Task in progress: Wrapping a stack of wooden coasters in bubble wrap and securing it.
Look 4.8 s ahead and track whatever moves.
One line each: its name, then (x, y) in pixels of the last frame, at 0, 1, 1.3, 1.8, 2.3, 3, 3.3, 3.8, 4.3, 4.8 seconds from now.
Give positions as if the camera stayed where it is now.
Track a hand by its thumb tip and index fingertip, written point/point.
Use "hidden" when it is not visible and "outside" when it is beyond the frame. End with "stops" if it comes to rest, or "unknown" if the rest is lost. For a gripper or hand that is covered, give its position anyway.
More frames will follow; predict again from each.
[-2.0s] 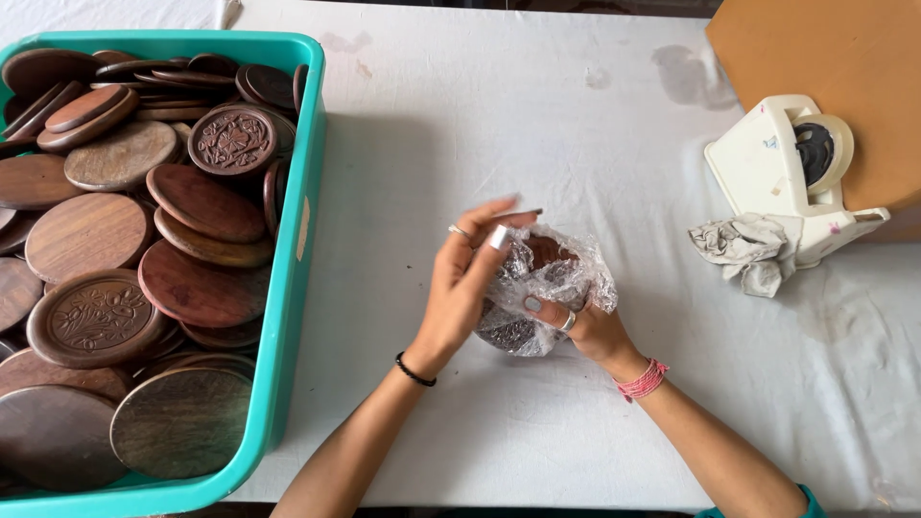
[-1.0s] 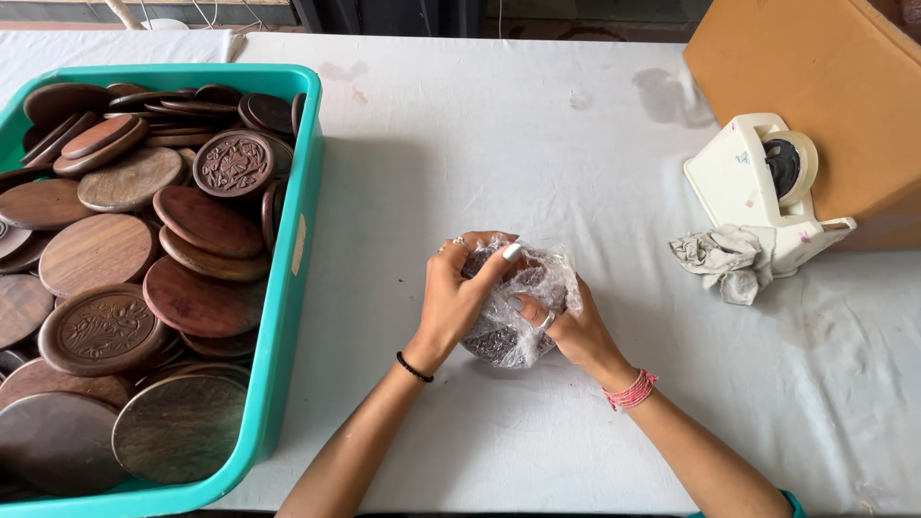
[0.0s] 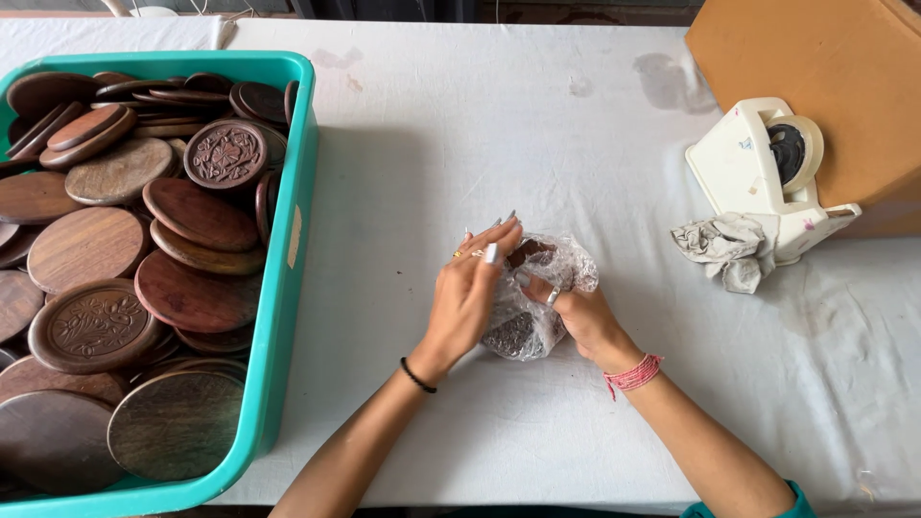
bubble-wrapped stack of wooden coasters: (532, 296) (517, 288) (519, 295) (502, 283) (487, 292) (503, 301) (509, 297) (519, 299) (508, 301) (508, 298)
left hand: (498, 249)/(518, 232) (501, 261)/(513, 235) (487, 245)/(504, 240) (451, 225)/(483, 242) (441, 225)/(476, 234) (439, 226)/(495, 225) (434, 228)/(475, 215) (508, 283)/(477, 254) (419, 250)/(460, 266) (414, 250)/(442, 246)
right hand: (529, 277)/(523, 249) (519, 285)/(523, 237) (525, 270)/(540, 229) (500, 333)/(536, 249) (479, 374)/(479, 243) (493, 304)/(505, 255) (535, 267)/(543, 263) (552, 266)/(565, 254) (532, 280)/(541, 223) (523, 311)/(527, 298)

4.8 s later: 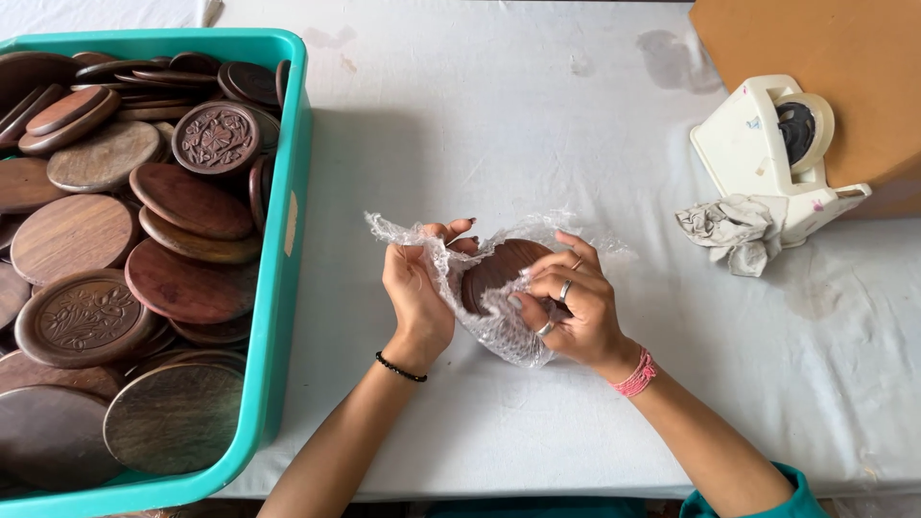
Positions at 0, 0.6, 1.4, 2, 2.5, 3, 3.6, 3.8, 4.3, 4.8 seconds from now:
bubble-wrapped stack of wooden coasters: (508, 292) (505, 298) (516, 302) (529, 306) (526, 305) (533, 306) (538, 303) (542, 310) stops
left hand: (412, 243)/(441, 239) (430, 247)/(456, 242) (459, 250)/(468, 195) (504, 376)/(506, 291) (507, 289)/(501, 273) (509, 311)/(512, 294) (519, 293)/(490, 253) (521, 289)/(487, 230) (523, 286)/(520, 252) (517, 282)/(518, 262)
right hand: (524, 305)/(528, 292) (524, 295)/(497, 277) (525, 309)/(518, 295) (547, 292)/(533, 286) (548, 318)/(536, 299) (570, 261)/(558, 264) (525, 252)/(514, 242) (543, 265)/(518, 254) (543, 268)/(532, 260) (532, 278)/(523, 266)

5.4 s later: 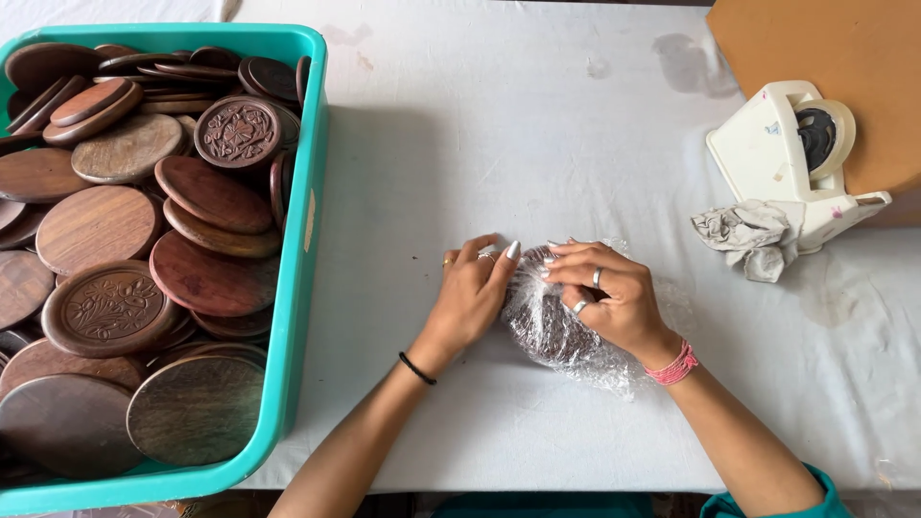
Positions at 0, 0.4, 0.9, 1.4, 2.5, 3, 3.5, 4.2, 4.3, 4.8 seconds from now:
left hand: (509, 251)/(499, 277) (539, 288)/(515, 271) (536, 294)/(521, 274) (533, 289)/(507, 274) (538, 295)/(528, 281) (529, 296)/(531, 288) (508, 274)/(540, 287) (537, 299)/(520, 285) (536, 299)/(524, 286) (534, 299)/(529, 290)
right hand: (565, 281)/(551, 281) (565, 299)/(560, 298) (619, 268)/(604, 228) (573, 272)/(583, 247) (551, 296)/(556, 285) (545, 319)/(546, 312) (548, 321)/(551, 313) (553, 302)/(551, 294) (542, 312)/(541, 301) (543, 350)/(534, 323)

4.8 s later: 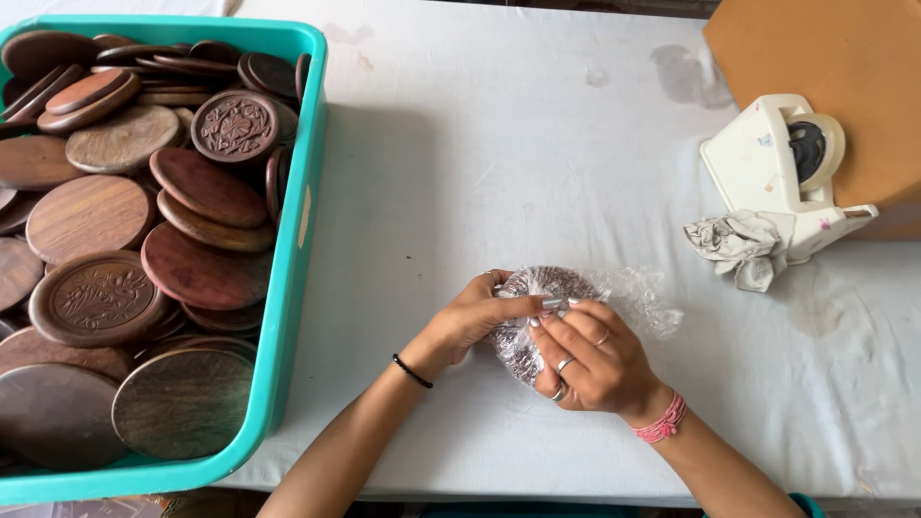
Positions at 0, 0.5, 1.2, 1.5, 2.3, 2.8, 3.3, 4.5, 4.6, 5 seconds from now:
bubble-wrapped stack of wooden coasters: (547, 324) (557, 330) (554, 321) (553, 322) (546, 317) (523, 266) (527, 273) (509, 316) stops
left hand: (536, 302)/(531, 292) (545, 326)/(531, 294) (551, 312)/(537, 287) (544, 305)/(520, 284) (546, 300)/(502, 284) (517, 257)/(498, 248) (514, 254)/(493, 245) (516, 290)/(500, 263) (518, 291)/(501, 264) (524, 295)/(495, 260)
right hand: (544, 354)/(536, 325) (617, 303)/(622, 278) (600, 294)/(606, 284) (575, 317)/(570, 290) (576, 354)/(562, 311) (601, 275)/(606, 234) (604, 279)/(599, 267) (561, 346)/(549, 342) (554, 340)/(550, 334) (539, 324)/(545, 316)

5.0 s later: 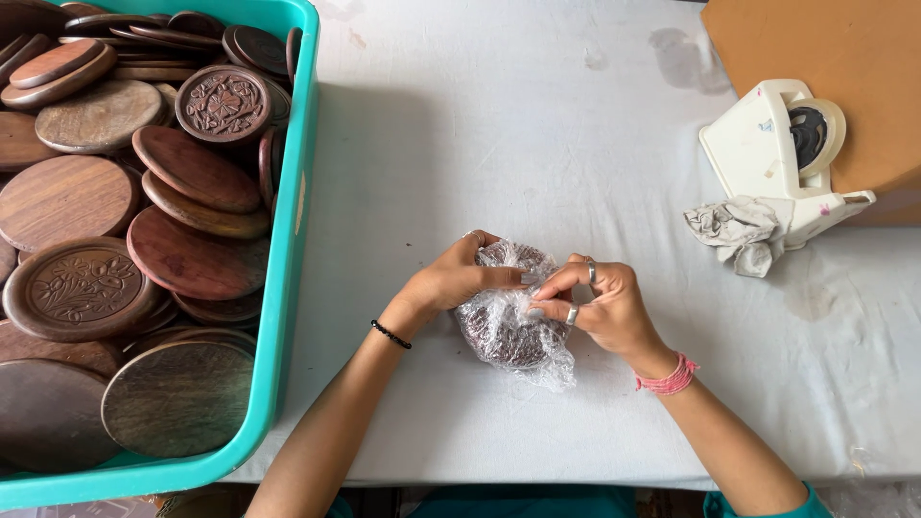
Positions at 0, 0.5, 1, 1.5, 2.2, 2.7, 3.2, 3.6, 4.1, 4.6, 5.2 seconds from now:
bubble-wrapped stack of wooden coasters: (512, 305) (513, 306) (513, 308) (515, 309) (523, 303) (520, 295) (532, 299) (547, 279) stops
left hand: (521, 283)/(491, 248) (518, 273)/(495, 247) (519, 302)/(501, 250) (517, 299)/(499, 247) (531, 297)/(503, 247) (529, 287)/(497, 240) (537, 293)/(506, 235) (546, 273)/(524, 227) (545, 266)/(549, 241) (504, 278)/(525, 265) (529, 272)/(537, 250)
right hand: (538, 312)/(543, 303) (527, 305)/(532, 247) (532, 319)/(525, 247) (562, 413)/(584, 349) (565, 350)/(565, 338) (551, 333)/(563, 311) (547, 331)/(554, 242) (561, 300)/(572, 228) (556, 297)/(567, 254) (560, 289)/(556, 275) (562, 290)/(555, 279)

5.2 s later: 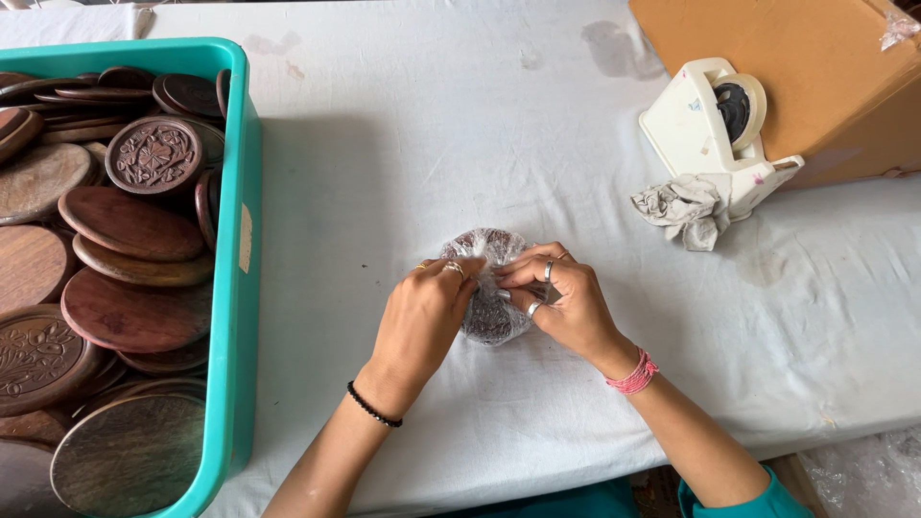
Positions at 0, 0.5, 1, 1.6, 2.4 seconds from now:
left hand: (473, 282)/(479, 260) (480, 287)/(483, 284) (528, 329)/(498, 281) (522, 318)/(499, 287) (519, 307)/(506, 285)
right hand: (510, 295)/(501, 286) (511, 289)/(513, 279) (514, 285)/(517, 276) (526, 308)/(516, 286) (529, 299)/(522, 290)

